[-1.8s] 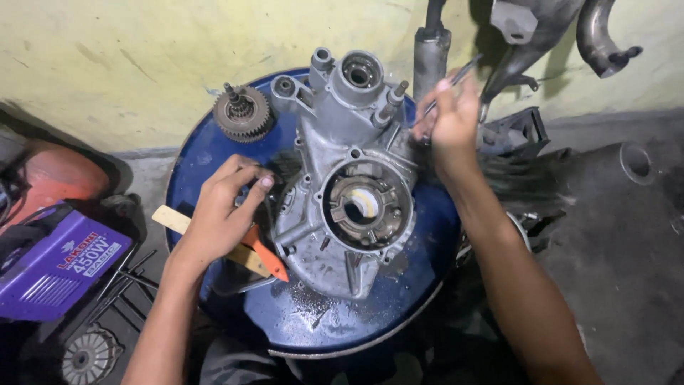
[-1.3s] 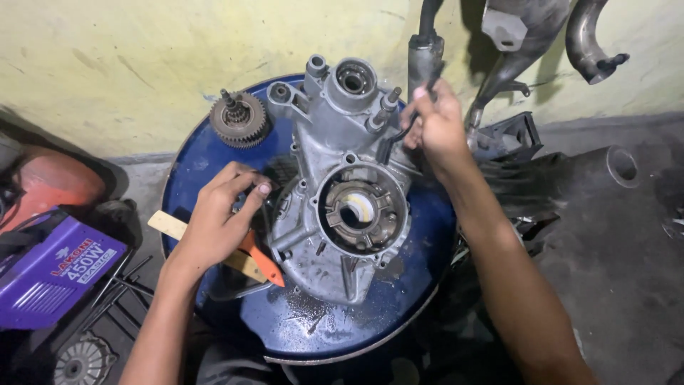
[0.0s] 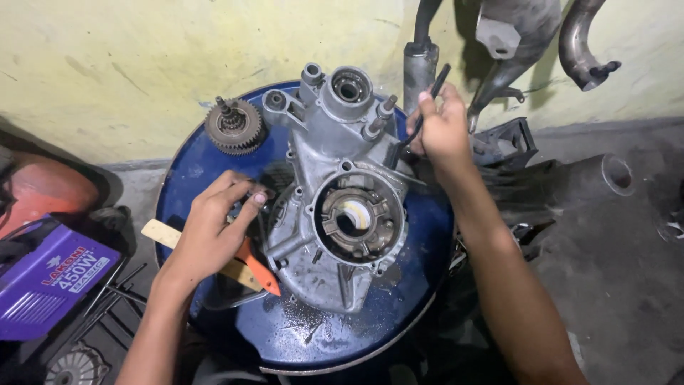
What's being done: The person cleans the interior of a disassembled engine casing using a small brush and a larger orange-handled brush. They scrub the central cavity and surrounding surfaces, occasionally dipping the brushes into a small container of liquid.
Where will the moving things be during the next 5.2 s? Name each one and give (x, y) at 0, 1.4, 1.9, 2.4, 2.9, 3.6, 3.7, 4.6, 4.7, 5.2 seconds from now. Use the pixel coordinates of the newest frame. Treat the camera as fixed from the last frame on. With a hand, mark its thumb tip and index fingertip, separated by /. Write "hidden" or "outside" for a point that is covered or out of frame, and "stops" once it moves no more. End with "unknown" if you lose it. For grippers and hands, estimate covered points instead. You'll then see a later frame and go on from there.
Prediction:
small black brush: (421, 115) (430, 101) (431, 102) (417, 104) (407, 114) (435, 97) (423, 100) (411, 112) (408, 118) (454, 86)
left hand: (261, 196)/(267, 195) (263, 196)/(266, 201) (262, 199)/(267, 199) (262, 200)/(265, 204) (260, 197)/(267, 211) (259, 198)/(251, 223) (261, 198)/(254, 223) (263, 198)/(255, 223) (263, 200)/(258, 222) (262, 200)/(253, 225)
right hand: (425, 92)/(424, 96) (442, 76)/(439, 74) (440, 77)/(440, 81) (427, 80)/(427, 75) (406, 91)/(407, 87) (447, 71)/(443, 74) (426, 78)/(424, 84) (413, 91)/(409, 94) (413, 92)/(414, 99) (460, 72)/(459, 69)

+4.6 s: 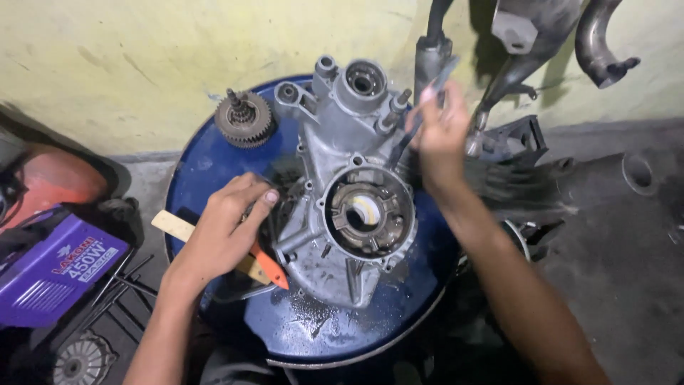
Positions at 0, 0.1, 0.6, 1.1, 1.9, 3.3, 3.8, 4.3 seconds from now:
small black brush: (423, 111) (420, 117) (468, 86) (408, 165) (392, 185) (379, 197) (396, 164) (377, 185)
right hand: (427, 90)/(422, 93) (426, 91)/(427, 99) (475, 71)/(474, 69) (397, 161)/(378, 149) (348, 212)/(349, 219) (338, 250)/(361, 258) (373, 183)/(385, 196) (326, 238)/(370, 237)

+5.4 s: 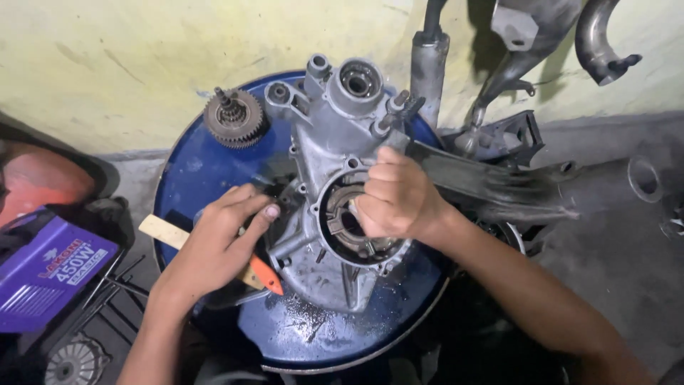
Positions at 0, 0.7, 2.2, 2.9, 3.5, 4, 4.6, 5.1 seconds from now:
small black brush: (391, 152) (381, 179) (399, 169) (383, 191) (386, 179) (387, 182) (381, 193) (398, 168)
right hand: (361, 191)/(379, 210) (338, 229)/(366, 236) (377, 204)/(407, 217) (353, 253)/(389, 265) (349, 226)/(384, 242) (357, 237)/(392, 251) (352, 257)/(387, 264) (370, 212)/(403, 224)

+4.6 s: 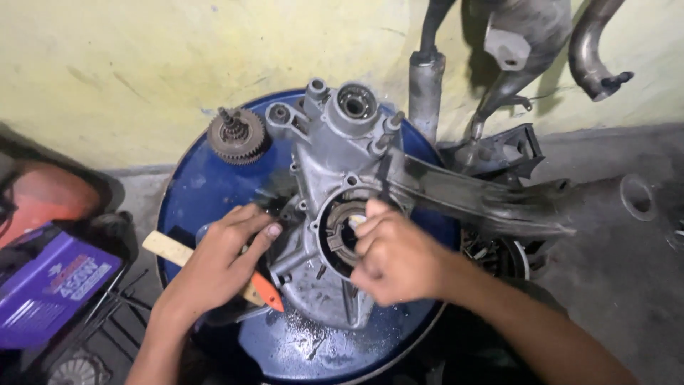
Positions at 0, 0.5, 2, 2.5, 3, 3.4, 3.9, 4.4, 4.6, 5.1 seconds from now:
small black brush: (381, 212) (397, 187) (404, 183) (389, 217) (404, 184) (400, 212) (406, 189) (389, 190) (382, 217) (293, 286)
left hand: (277, 231)/(270, 250) (279, 233)/(272, 251) (276, 232)/(271, 251) (279, 232)/(263, 258) (281, 233)/(267, 257) (279, 232)/(266, 258) (279, 233)/(263, 259) (266, 227)/(259, 250) (225, 199)/(226, 227) (210, 197)/(216, 213)
right hand: (351, 276)/(387, 283) (370, 230)/(403, 242) (360, 259)/(387, 268) (360, 269)/(384, 290) (383, 218)/(413, 239) (372, 248)/(393, 272) (380, 224)/(405, 242) (363, 229)/(393, 248) (361, 259)/(401, 283) (257, 325)/(254, 316)

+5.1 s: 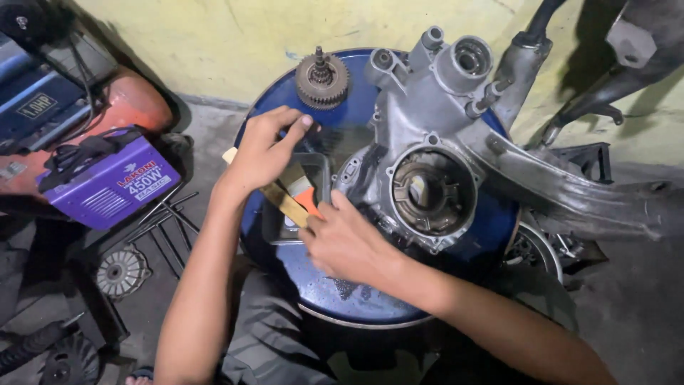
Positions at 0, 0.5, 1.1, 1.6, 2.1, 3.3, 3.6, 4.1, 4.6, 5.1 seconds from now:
small black brush: (353, 222) (347, 217) (370, 160) (376, 170) (381, 178) (382, 181) (386, 181) (589, 142) (565, 132) (593, 129)
orange-handled paintbrush: (306, 200) (302, 196) (301, 173) (308, 177) (296, 184) (303, 198) (305, 197) (544, 122) (535, 120) (540, 126)
left hand: (307, 118)/(306, 136) (310, 116)/(305, 140) (307, 116)/(305, 139) (308, 115)/(310, 139) (282, 136)/(277, 129) (289, 145)/(288, 134) (291, 144)/(290, 137) (301, 148)/(301, 141) (308, 155)/(311, 148) (506, 208)/(479, 212)
right hand: (313, 248)/(314, 238) (329, 236)/(316, 224) (315, 177)/(321, 173) (329, 179)/(331, 178) (315, 183)/(320, 180) (334, 206)/(317, 197) (337, 204)/(323, 196) (555, 126)/(586, 97) (553, 122)/(561, 112) (582, 121)/(564, 113)

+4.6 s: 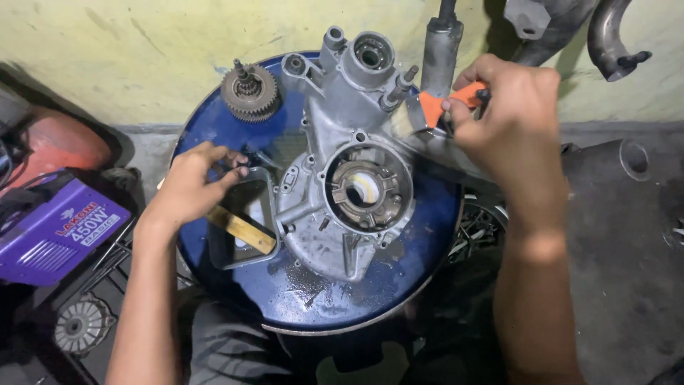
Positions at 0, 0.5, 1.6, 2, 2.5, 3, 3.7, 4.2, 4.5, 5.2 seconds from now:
small black brush: (462, 115) (484, 121) (219, 203) (225, 209) (242, 224) (236, 228) (222, 237) stops
orange-handled paintbrush: (444, 106) (444, 112) (459, 106) (458, 121) (449, 130) (459, 146) (330, 183) (323, 176) (332, 150) (293, 30)
left hand: (241, 172)/(244, 165) (425, 197)/(404, 204) (242, 188)/(238, 184) (224, 203)/(219, 192) (255, 228)/(252, 206) (344, 244)/(317, 160) (334, 194)/(315, 156) (305, 183)/(316, 162) (306, 174)/(312, 150) (318, 161)/(310, 123)
right hand: (459, 105)/(463, 95) (477, 102)/(462, 96) (477, 91)/(472, 99) (468, 105)/(466, 115) (444, 127)/(443, 133) (453, 148)/(473, 158) (336, 186)/(315, 172) (319, 181)/(307, 170) (329, 176)/(322, 160) (291, 22)/(281, 28)

